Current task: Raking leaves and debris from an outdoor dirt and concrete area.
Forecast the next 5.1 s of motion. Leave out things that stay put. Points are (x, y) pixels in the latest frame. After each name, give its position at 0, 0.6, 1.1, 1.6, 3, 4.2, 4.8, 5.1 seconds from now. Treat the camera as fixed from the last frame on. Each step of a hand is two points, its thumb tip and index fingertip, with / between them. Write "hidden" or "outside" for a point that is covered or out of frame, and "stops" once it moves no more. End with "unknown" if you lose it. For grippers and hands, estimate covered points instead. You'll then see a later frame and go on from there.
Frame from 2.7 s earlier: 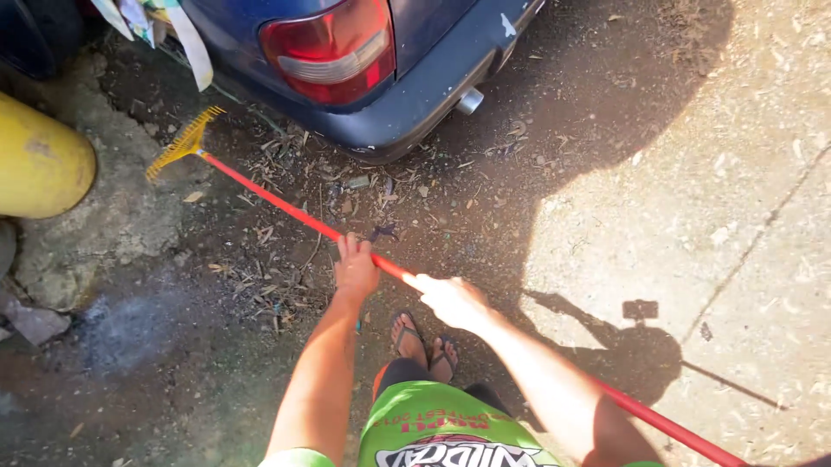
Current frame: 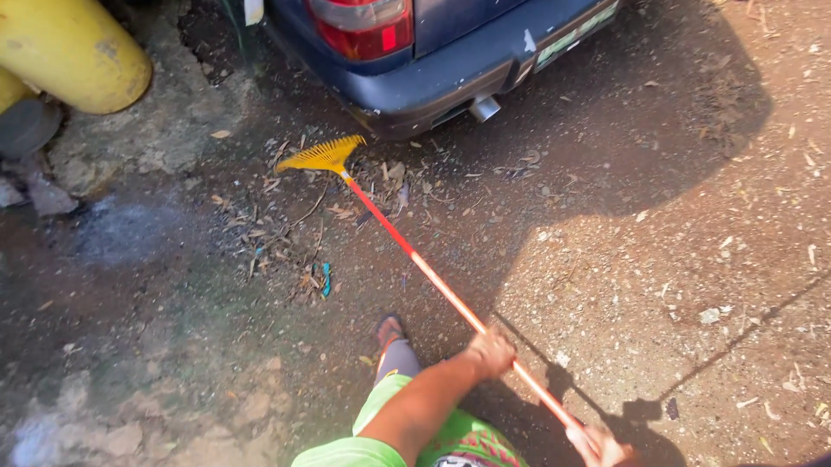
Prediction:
rake with red handle and yellow head: (444, 289) (367, 268) (392, 272) (510, 300) (440, 312) (490, 290) (519, 279) (490, 251)
pile of dry leaves and twigs: (296, 231) (296, 231) (296, 231) (321, 240) (326, 265) (328, 250) (335, 243) (329, 237)
left hand: (505, 360)/(502, 354) (366, 273)/(353, 245) (394, 268)/(383, 259) (492, 300)/(487, 295) (421, 319)/(421, 314) (545, 285)/(543, 293) (506, 284)/(505, 288) (476, 256)/(477, 256)

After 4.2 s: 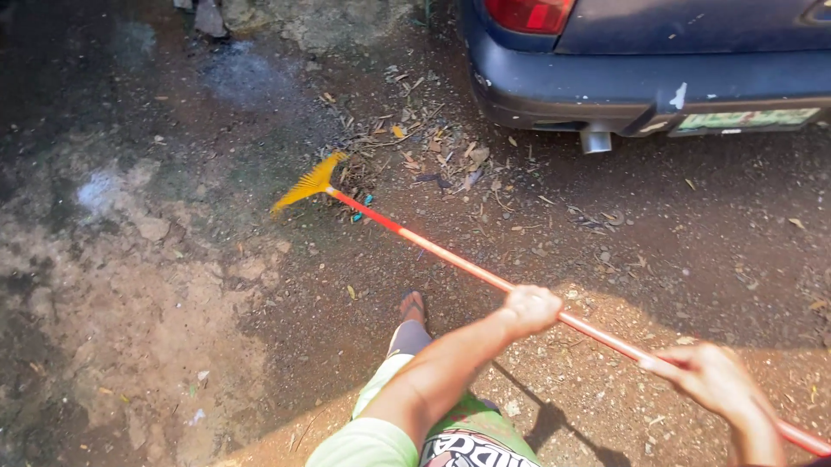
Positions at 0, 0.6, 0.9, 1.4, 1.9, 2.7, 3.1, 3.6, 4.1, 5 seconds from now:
rake with red handle and yellow head: (500, 284) (533, 294) (523, 252) (489, 263) (502, 290) (553, 326) (644, 371) (610, 317) (516, 236) (588, 331)
pile of dry leaves and twigs: (390, 162) (399, 162) (401, 168) (401, 168) (401, 168) (401, 168) (469, 199) (434, 183) (434, 183) (448, 177)
left hand: (553, 313)/(546, 319) (519, 293)/(516, 296) (509, 250)/(510, 252) (479, 263)/(480, 254) (490, 290)/(494, 280) (536, 315)/(536, 316) (625, 365)/(621, 365) (598, 310)/(593, 314) (503, 228)/(505, 221) (572, 329)/(567, 321)
right hand: (645, 366)/(652, 370) (641, 367)/(647, 368) (628, 320)/(631, 325) (541, 317)/(543, 323) (561, 350)/(561, 347) (633, 384)/(632, 381) (759, 439)/(759, 435) (706, 382)/(709, 384) (560, 286)/(558, 295) (651, 413)/(652, 417)

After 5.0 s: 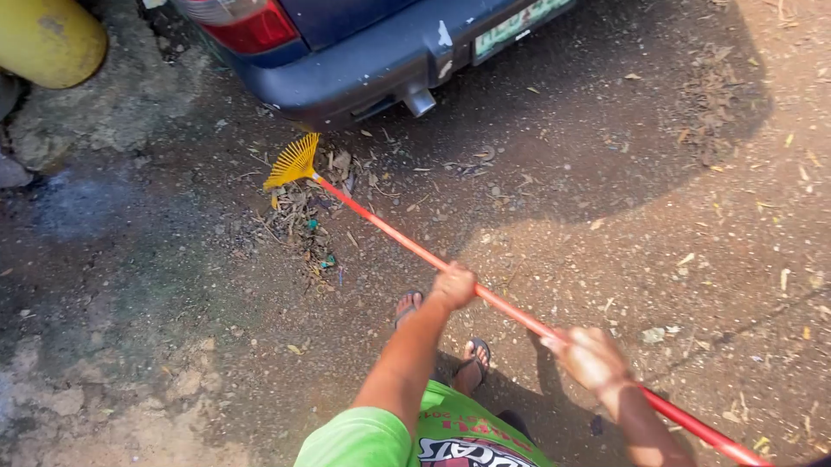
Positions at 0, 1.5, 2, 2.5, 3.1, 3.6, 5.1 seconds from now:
rake with red handle and yellow head: (480, 291) (486, 313) (595, 324) (541, 311) (688, 283) (644, 286) outside
pile of dry leaves and twigs: (309, 208) (384, 239) (406, 256) (414, 236) (487, 242) (480, 244) (407, 355)
left hand: (475, 293)/(469, 287) (456, 304)/(453, 305) (558, 317)/(549, 318) (487, 302)/(484, 298) (649, 281)/(644, 287) (601, 283)/(599, 283) outside
right hand: (549, 342)/(556, 343) (571, 349)/(573, 344) (714, 356)/(715, 348) (602, 323)/(612, 330) outside (776, 305)/(765, 302) outside

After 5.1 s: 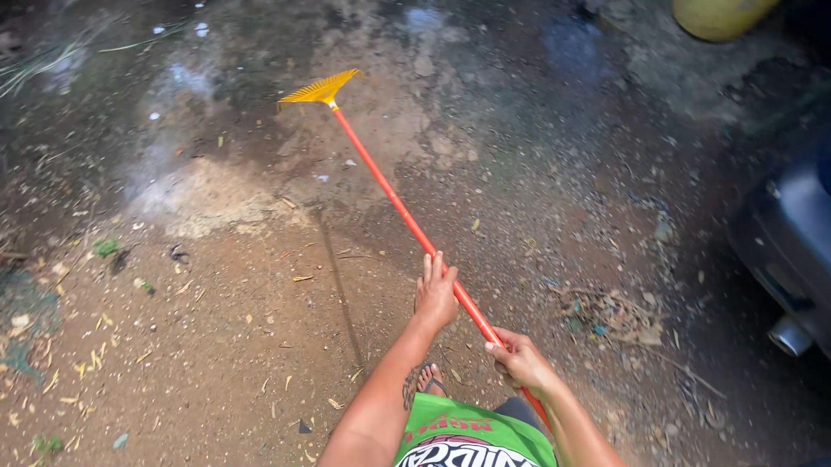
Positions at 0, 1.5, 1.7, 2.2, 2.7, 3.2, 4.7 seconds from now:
rake with red handle and yellow head: (418, 233) (190, 128) (150, 114) (135, 88) (103, 82) (60, 68) (34, 45)
left hand: (451, 295)/(454, 272) (270, 163)/(259, 148) (239, 153)/(225, 139) (220, 137)/(208, 112) (187, 140)/(176, 107) (148, 118)/(134, 86) (92, 75)/(83, 59)
right hand: (485, 348)/(479, 333) (285, 159)/(279, 160) (249, 152)/(245, 157) (218, 121)/(215, 127) (184, 114)/(183, 120) (140, 95)/(140, 102) (99, 72)/(105, 77)

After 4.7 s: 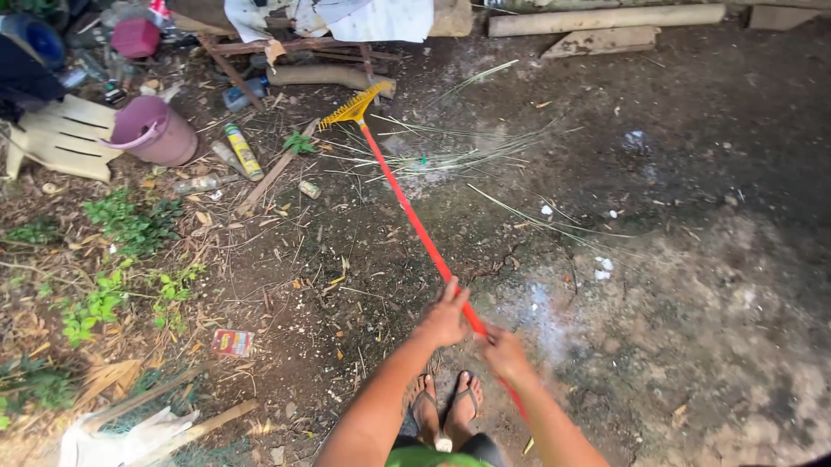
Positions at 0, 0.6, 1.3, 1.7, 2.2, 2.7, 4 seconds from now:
rake with red handle and yellow head: (431, 248) (507, 300) (536, 392) (519, 395) (484, 324) (545, 338) (565, 366)
bunch of long green grass stalks: (439, 160) (459, 153) (467, 180) (469, 199) stops
left hand: (464, 330)/(465, 291) (547, 362)/(548, 344) (561, 451)/(563, 443) (512, 387)/(514, 387) (471, 323)/(485, 306) (544, 337)/(537, 332) (561, 356)/(562, 356)
right hand: (474, 339)/(473, 329) (607, 443)/(607, 426) outside outside (503, 386)/(500, 380) (576, 426)/(585, 413) outside

